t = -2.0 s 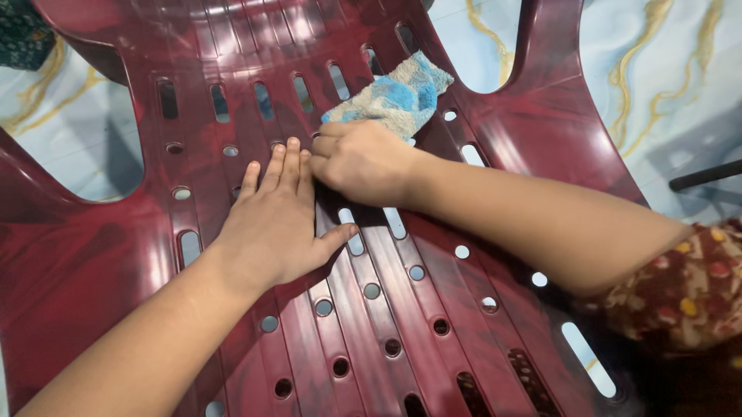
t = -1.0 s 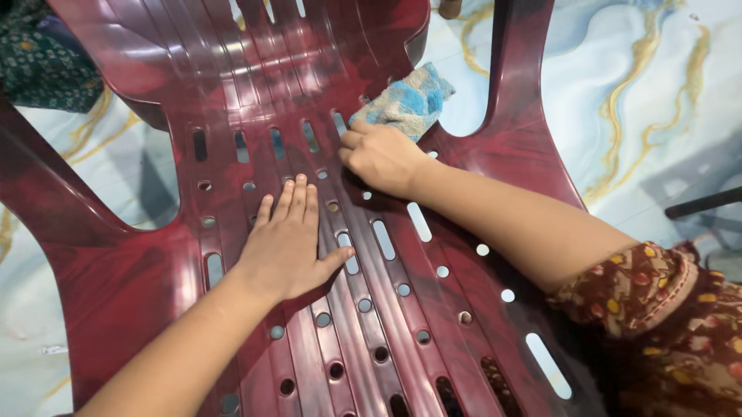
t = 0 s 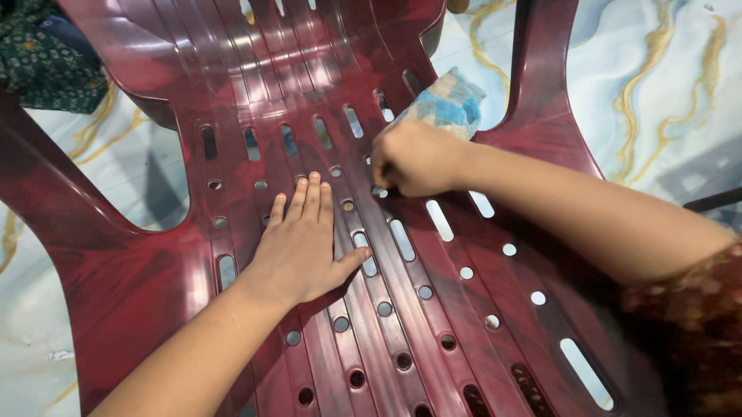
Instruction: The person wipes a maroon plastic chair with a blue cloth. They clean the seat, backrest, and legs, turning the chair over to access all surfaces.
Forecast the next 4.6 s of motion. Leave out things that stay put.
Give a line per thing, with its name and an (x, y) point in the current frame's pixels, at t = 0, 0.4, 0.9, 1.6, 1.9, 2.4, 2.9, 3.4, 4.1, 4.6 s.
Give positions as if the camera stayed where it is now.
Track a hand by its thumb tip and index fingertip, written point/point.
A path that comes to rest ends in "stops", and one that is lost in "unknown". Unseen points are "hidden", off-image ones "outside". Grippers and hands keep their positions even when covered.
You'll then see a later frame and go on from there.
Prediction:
blue and white cloth: (446, 107) (456, 115) (411, 108) (408, 157) (446, 112) (445, 161) (399, 148) (364, 138) (366, 122) (410, 171)
left hand: (365, 252)/(322, 180) (369, 252)/(325, 180) (369, 251)/(325, 180) (367, 251)/(325, 180) (366, 248)/(324, 178) (369, 247)/(326, 175) (367, 249)/(324, 178) (374, 250)/(325, 166) (370, 256)/(325, 175) (353, 258)/(325, 201)
right hand: (396, 183)/(387, 183) (377, 149)/(400, 95) (372, 146)/(365, 107) (379, 206)/(356, 175) (441, 124)/(432, 94) (438, 249)/(426, 199) (406, 188)/(385, 149) (358, 200)/(352, 152) (371, 176)/(366, 134) (439, 214)/(429, 172)

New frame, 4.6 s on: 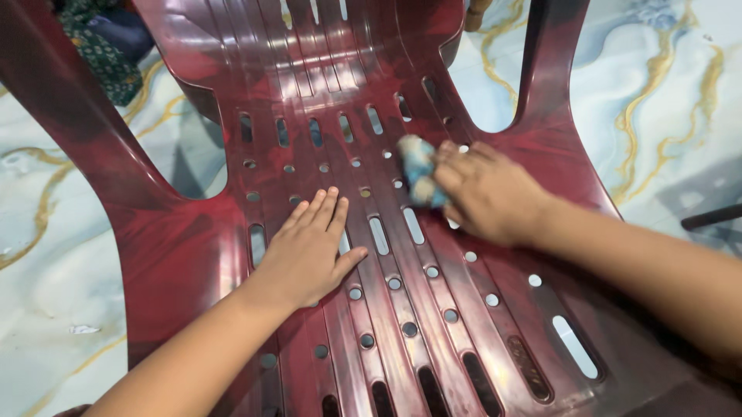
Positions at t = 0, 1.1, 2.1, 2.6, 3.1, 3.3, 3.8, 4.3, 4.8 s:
maroon plastic chair: (365, 214) (377, 187) (209, 245) (191, 22) outside outside outside outside outside
blue and white cloth: (420, 171) (603, 70) (452, 378) (388, 136) (434, 35) outside outside outside outside
left hand: (365, 250)/(340, 197) (317, 358)/(298, 255) outside/(316, 358) (283, 244)/(306, 187) (350, 218)/(368, 146) (257, 227)/outside (16, 135)/outside (200, 92)/outside (184, 53)/outside
right hand: (445, 212)/(437, 173) (594, 120)/(633, 91) outside/(373, 220) (448, 256)/(321, 143) (440, 160)/(314, 89) (692, 178)/outside outside outside outside

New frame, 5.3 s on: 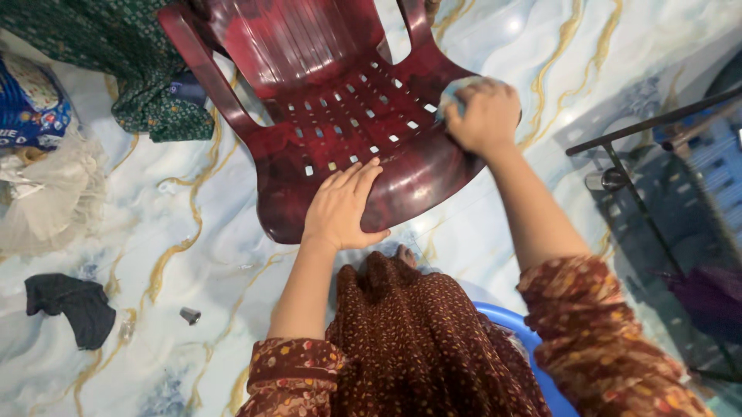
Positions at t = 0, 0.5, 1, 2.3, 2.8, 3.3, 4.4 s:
maroon plastic chair: (342, 104) (345, 86) (326, 89) (317, 84) (319, 96) (323, 82) (97, 45)
blue and white cloth: (461, 95) (415, 135) (454, 109) (468, 76) (427, 115) (470, 117) outside
left hand: (385, 236)/(377, 167) (396, 216)/(373, 149) (383, 182)/(375, 138) (376, 160)/(374, 129) (367, 161)/(370, 138) (365, 205)/(369, 139) outside
right hand: (449, 105)/(459, 95) (378, 157)/(391, 137) (433, 137)/(460, 115) (452, 95)/(467, 79) (416, 140)/(434, 117) (451, 119)/(499, 118) outside

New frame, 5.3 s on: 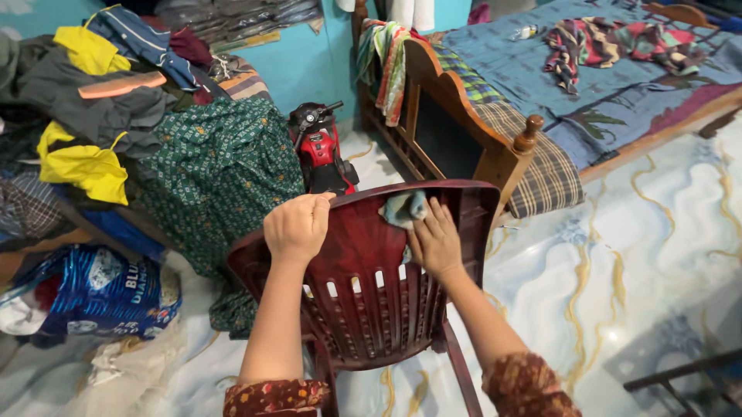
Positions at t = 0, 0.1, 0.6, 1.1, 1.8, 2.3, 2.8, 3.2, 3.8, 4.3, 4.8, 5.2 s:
maroon plastic chair: (365, 284) (366, 279) (362, 293) (358, 290) (365, 288) (379, 273) stops
blue and white cloth: (403, 211) (403, 210) (374, 233) (305, 190) (428, 175) (500, 221) (467, 210) (492, 225) (484, 223) (486, 250) (471, 239) (465, 264)
left hand: (320, 194)/(327, 198) (317, 193)/(325, 197) (314, 197)/(325, 201) (311, 204)/(311, 212) (384, 204)/(373, 202) (424, 191)/(403, 195) (424, 192)/(406, 192) (422, 195)/(405, 193) (423, 196)/(408, 193) (422, 195)/(407, 194) (424, 195)/(409, 192) (429, 203)/(398, 182)
right hand: (407, 230)/(411, 216) (405, 238)/(410, 225) (399, 252)/(393, 243) (345, 208)/(336, 191) (448, 205)/(440, 182) (512, 247)/(515, 214) (464, 229)/(461, 218) (499, 245)/(502, 217) (461, 234)/(464, 223) (492, 256)/(488, 235) (468, 260)/(463, 237) (471, 291)/(477, 268)

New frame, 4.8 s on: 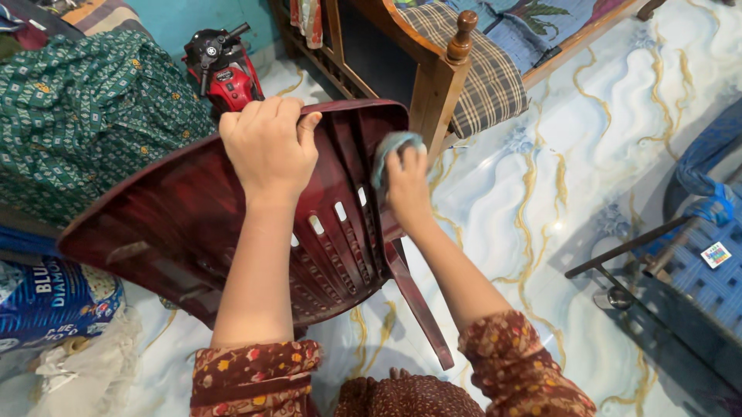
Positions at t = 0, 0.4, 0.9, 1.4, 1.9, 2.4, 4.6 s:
maroon plastic chair: (301, 220) (295, 220) (306, 211) (309, 211) (309, 208) (309, 199) hidden
blue and white cloth: (394, 156) (395, 185) (397, 195) (401, 202) (393, 222) (388, 219) (377, 169)
left hand: (318, 111)/(298, 111) (328, 121)/(280, 100) (325, 123)/(267, 81) (317, 127)/(267, 80) (308, 127)/(263, 74) (302, 129)/(269, 75) unknown
right hand: (396, 180)/(385, 156) (406, 212)/(407, 187) (402, 222)/(400, 195) (411, 218)/(412, 192) (403, 232)/(397, 209) (401, 241)/(390, 224) (382, 189)/(387, 170)

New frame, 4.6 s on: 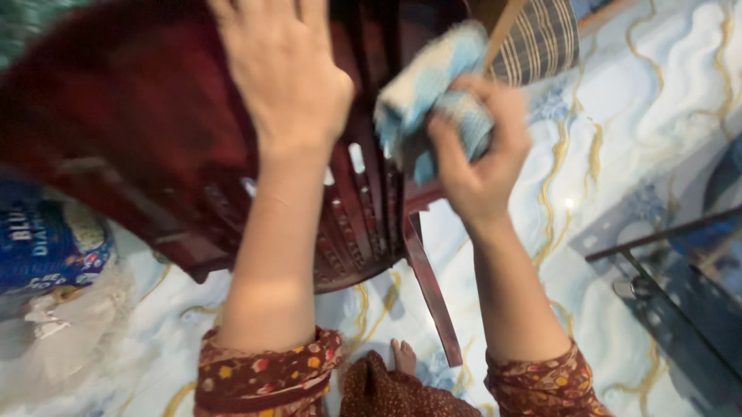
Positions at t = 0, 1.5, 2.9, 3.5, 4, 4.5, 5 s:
maroon plastic chair: hidden (151, 164) (55, 181) (80, 197) (80, 194) (107, 181) (110, 193)
blue and white cloth: (435, 98) (46, 153) (48, 177) (69, 184) (91, 198) (95, 196) outside
right hand: (437, 126)/(448, 100) (41, 173)/(20, 143) (25, 233)/(11, 176) (65, 227)/(52, 179) (77, 236)/(75, 210) (110, 224)/(97, 199) outside

